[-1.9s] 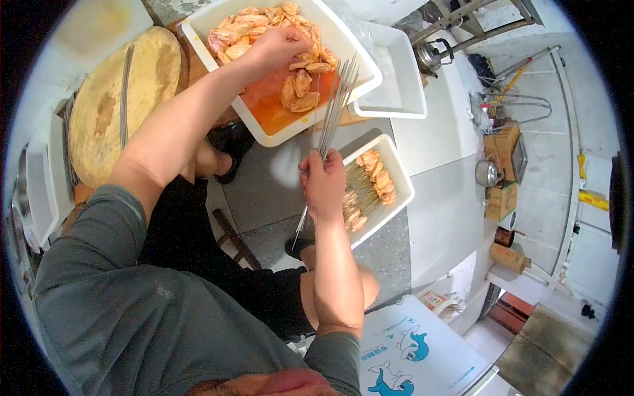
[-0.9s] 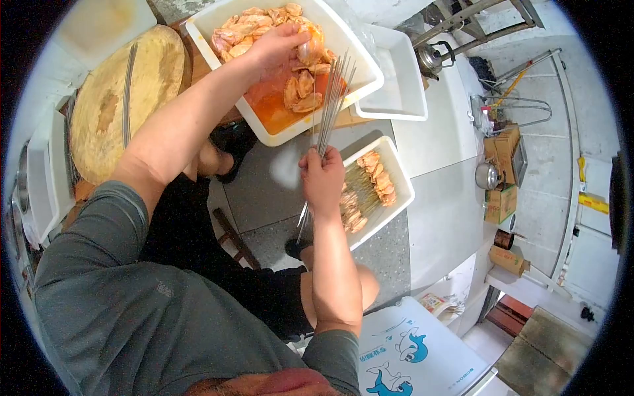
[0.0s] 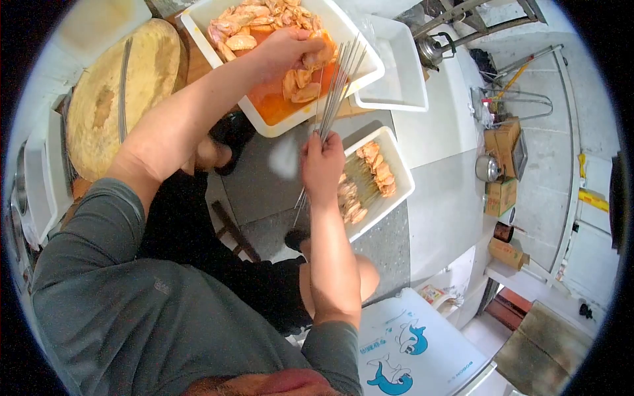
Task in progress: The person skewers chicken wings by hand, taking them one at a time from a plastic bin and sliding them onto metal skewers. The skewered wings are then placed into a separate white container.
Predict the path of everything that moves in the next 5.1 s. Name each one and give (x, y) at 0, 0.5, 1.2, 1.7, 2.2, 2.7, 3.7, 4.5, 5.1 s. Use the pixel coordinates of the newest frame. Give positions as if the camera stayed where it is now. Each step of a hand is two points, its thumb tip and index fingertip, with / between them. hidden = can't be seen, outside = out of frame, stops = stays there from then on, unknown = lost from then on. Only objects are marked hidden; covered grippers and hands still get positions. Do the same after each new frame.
bundle of metal skewers: (326, 127) (327, 121) (331, 115) (321, 113) (327, 114) (335, 121) (330, 134) (327, 128) (330, 111)
marinated chicken wing: (320, 50) (323, 51) (328, 59) (324, 60) (325, 62) (312, 38) (305, 28) (315, 35) (326, 47)
left hand: (324, 45)/(321, 52) (323, 43)/(322, 51) (326, 50)/(326, 58) (333, 62)/(329, 65) (328, 58)/(325, 62) (312, 31)/(314, 38) (305, 21)/(302, 23) (318, 33)/(319, 38) (325, 46)/(328, 50)
right hand: (315, 136)/(312, 145) (315, 128)/(315, 133) (322, 117)/(318, 118) (313, 118)/(308, 121) (318, 117)/(312, 119) (323, 127)/(318, 132) (322, 145)/(320, 147) (317, 135)/(315, 146) (318, 114)/(315, 122)

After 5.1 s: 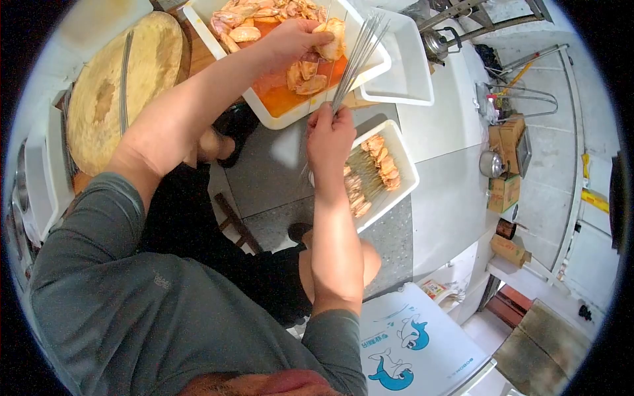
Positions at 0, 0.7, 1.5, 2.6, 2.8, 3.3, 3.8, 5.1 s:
bundle of metal skewers: (337, 103) (335, 99) (340, 113) (383, 204) (386, 212) (371, 186) (337, 146) (338, 131)
marinated chicken wing: (332, 39) (332, 42) (336, 51) (398, 186) stops
marinated chicken wing: (293, 76) (293, 76) (293, 76) hidden hidden (300, 63) (320, 45) (326, 32)
left hand: (332, 37)/(334, 42) (333, 35)/(333, 43) (304, 34)/(298, 30) (278, 74)/(290, 67) (286, 92)/(289, 84) (303, 61)/(297, 59) (324, 36)/(319, 37) (323, 32)/(322, 32)
right hand: (324, 105)/(321, 114) (325, 104)/(319, 108) (329, 116)/(323, 118) (379, 213)/(381, 215) (386, 212)/(383, 214) (364, 191)/(360, 196) (321, 156)/(320, 157) (328, 133)/(324, 141)

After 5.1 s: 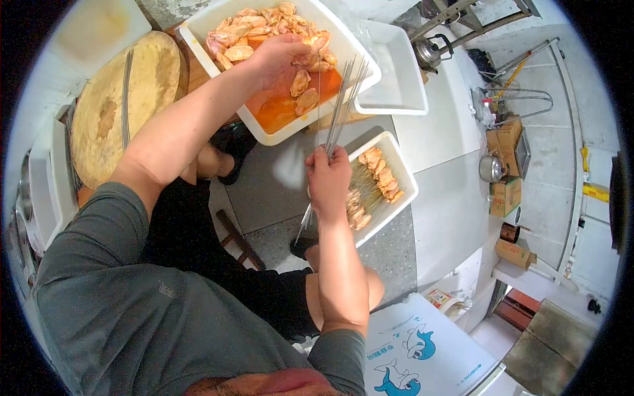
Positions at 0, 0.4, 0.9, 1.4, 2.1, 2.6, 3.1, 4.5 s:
bundle of metal skewers: (330, 145) (329, 144) (328, 144) (330, 142) (323, 141) (323, 142) (328, 136) (329, 119)
marinated chicken wing: (312, 49) (313, 49) (312, 48) (316, 50) (307, 41) (311, 42) (322, 56) (320, 64)
left hand: (311, 49)/(311, 48) (309, 46)/(312, 49) (310, 47)/(309, 50) (311, 47)/(315, 50) (307, 39)/(306, 43) (314, 42)/(312, 45) (328, 60)/(322, 62) (324, 52)/(324, 63)
right hand: (321, 147)/(317, 155) (318, 147)/(315, 156) (316, 147)/(314, 153) (319, 145)/(316, 153) (311, 147)/(308, 151) (311, 148)/(307, 153) (314, 142)/(314, 149) (317, 122)/(314, 126)

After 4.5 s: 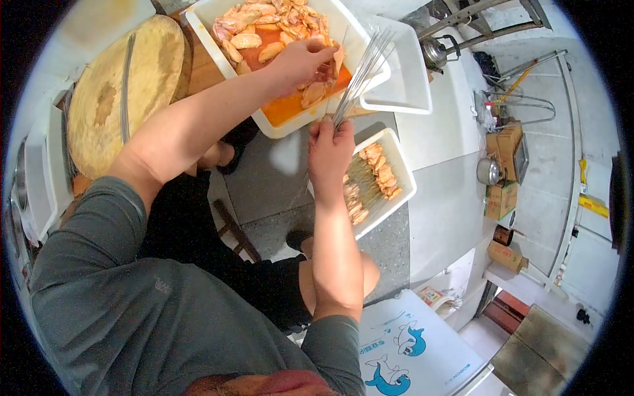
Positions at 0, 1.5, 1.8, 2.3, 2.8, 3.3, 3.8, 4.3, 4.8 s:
bundle of metal skewers: (339, 116) (355, 129) (334, 135) (334, 138) (335, 137) (335, 133) (342, 130) (345, 118) (341, 115)
marinated chicken wing: (335, 59) (322, 38) (320, 34) (324, 36) (326, 37) (330, 44) (335, 48) (343, 59) (340, 65)
left hand: (338, 47)/(336, 57) (326, 31)/(329, 41) (322, 29)/(321, 34) (328, 31)/(330, 36) (331, 33)/(333, 38) (333, 41)/(335, 47) (338, 46)/(341, 48) (346, 58)/(347, 58) (343, 63)/(343, 64)
right hand: (326, 118)/(323, 121) (343, 136)/(337, 141) (325, 144)/(323, 147) (322, 145)/(321, 147) (324, 145)/(323, 147) (326, 142)/(323, 147) (333, 134)/(328, 143) (334, 120)/(328, 127) (332, 116)/(328, 121)

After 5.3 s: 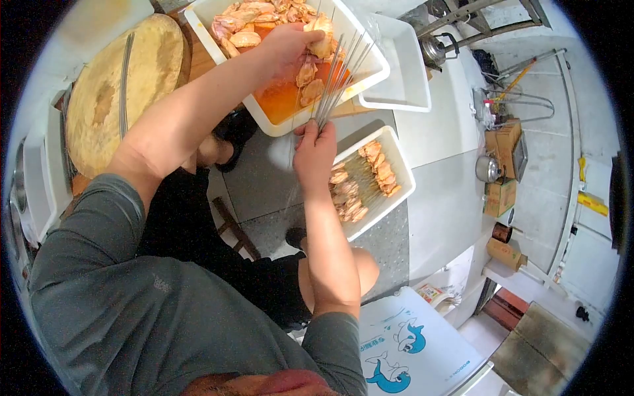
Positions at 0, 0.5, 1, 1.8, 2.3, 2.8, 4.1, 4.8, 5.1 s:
bundle of metal skewers: (321, 118) (323, 120) (354, 154) (363, 182) (378, 189) (297, 248) (380, 178) (392, 187) (389, 182)
marinated chicken wing: (321, 38) (321, 42) (363, 76) hidden hidden hidden hidden hidden hidden
left hand: (321, 33)/(323, 38) (313, 34)/(314, 44) (322, 46)/(322, 46) (339, 44)/(330, 46) (350, 45)/(339, 48) (318, 24)/(319, 33) (250, 71)/(256, 68) (261, 23)/(270, 2) (264, 32)/(269, 15)
right hand: (312, 122)/(308, 129) (317, 125)/(313, 127) (346, 155)/(341, 158) (359, 172)/(360, 171) (376, 187)/(374, 189) (283, 256)/(278, 255) (370, 179)/(366, 184) (381, 192)/(377, 190) (381, 186)/(376, 186)

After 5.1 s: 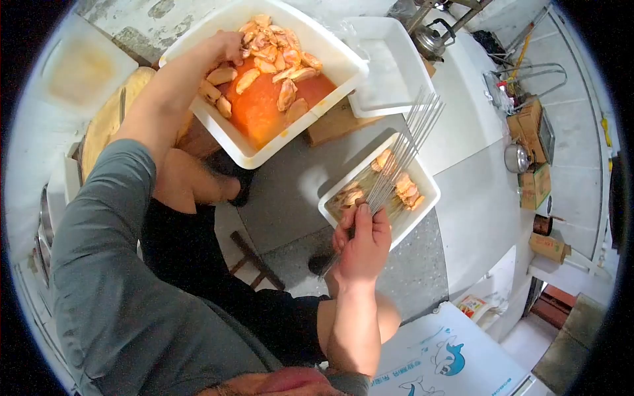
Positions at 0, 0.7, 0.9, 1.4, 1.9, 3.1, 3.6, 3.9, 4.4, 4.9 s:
bundle of metal skewers: (374, 200) (369, 200) (370, 197) (349, 191) (305, 179) (294, 166) (292, 165) (294, 163) (299, 162) (299, 155)
marinated chicken wing: hidden hidden hidden (258, 62) (245, 60) (255, 43) (252, 39) (252, 38) (257, 41) (269, 52)
left hand: (238, 64)/(240, 45) (267, 87)/(258, 76) (266, 84)/(261, 79) (260, 53)/(261, 55) (251, 63)/(253, 58) (261, 43)/(266, 49) (257, 41)/(260, 43) (258, 41)/(262, 40) (262, 44)/(265, 46) (273, 54)/(275, 56)
right hand: (364, 206)/(358, 207) (358, 203)/(349, 210) (358, 200)/(350, 208) (336, 198)/(331, 207) (297, 187)/(297, 195) (278, 170)/(283, 173) (278, 169)/(280, 172) (280, 170)/(282, 169) (285, 169)/(285, 174) (288, 160)/(285, 166)

